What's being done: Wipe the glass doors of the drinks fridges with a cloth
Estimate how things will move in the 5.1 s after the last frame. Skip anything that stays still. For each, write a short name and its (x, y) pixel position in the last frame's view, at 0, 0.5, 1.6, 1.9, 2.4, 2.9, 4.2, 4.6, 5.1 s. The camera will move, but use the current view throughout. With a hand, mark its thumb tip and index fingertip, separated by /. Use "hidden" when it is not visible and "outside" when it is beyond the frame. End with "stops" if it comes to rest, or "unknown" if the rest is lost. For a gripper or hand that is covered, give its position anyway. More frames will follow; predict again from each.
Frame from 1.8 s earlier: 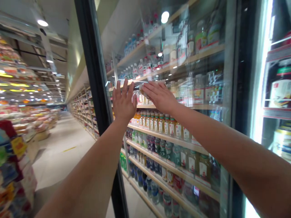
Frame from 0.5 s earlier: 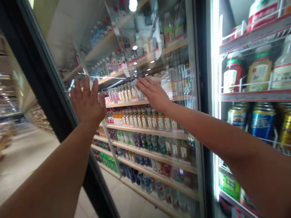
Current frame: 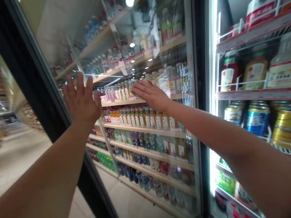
crumpled beige patterned cloth: (141, 88) (163, 74) (179, 69) (164, 67) (146, 83) (126, 88) (108, 91) (98, 87) (81, 86)
left hand: (100, 95)/(91, 77) (100, 95)/(91, 77) (100, 95)/(91, 77) (101, 96)/(92, 78) (100, 96)/(91, 78) (101, 95)/(91, 78) (101, 99)/(98, 89) (100, 103)/(106, 92) (101, 102)/(102, 84)
right hand: (147, 94)/(132, 88) (161, 85)/(154, 74) (174, 77)/(173, 64) (160, 79)/(154, 67) (149, 91)/(138, 82) (132, 95)/(115, 91) (143, 91)/(138, 78) (143, 95)/(143, 79) (145, 96)/(144, 81)

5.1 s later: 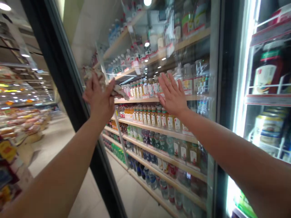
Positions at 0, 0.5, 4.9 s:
left hand: (116, 99)/(118, 82) (107, 95)/(93, 67) unknown

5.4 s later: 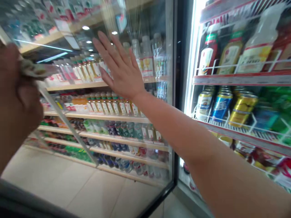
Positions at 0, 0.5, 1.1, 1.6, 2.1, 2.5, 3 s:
crumpled beige patterned cloth: hidden hidden (75, 94) (88, 98) (134, 126) (170, 63) (167, 51)
right hand: (103, 66)/(95, 42) (103, 67)/(93, 43) (105, 114)/(78, 95) (107, 106)/(91, 104) (135, 130)/(131, 131) (164, 78)/(163, 57) (165, 67)/(166, 44)

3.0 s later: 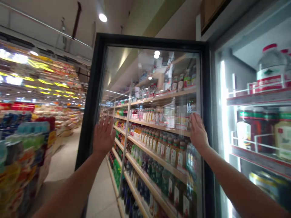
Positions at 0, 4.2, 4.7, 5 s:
crumpled beige patterned cloth: (194, 120) (170, 135) (166, 128) (163, 124)
left hand: (115, 129)/(114, 118) (103, 140)/(107, 122) stops
right hand: (193, 129)/(192, 117) (172, 148)/(165, 134) unknown

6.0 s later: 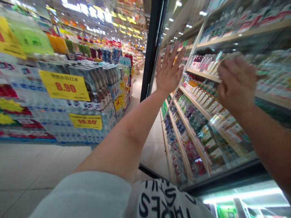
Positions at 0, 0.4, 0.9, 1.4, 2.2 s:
crumpled beige patterned cloth: (233, 62) (222, 63) (206, 80) (236, 56) (231, 58)
right hand: (227, 80)/(221, 62) (214, 81)/(209, 64) (202, 92)/(195, 81) (212, 78)/(212, 59) (207, 83)/(206, 66)

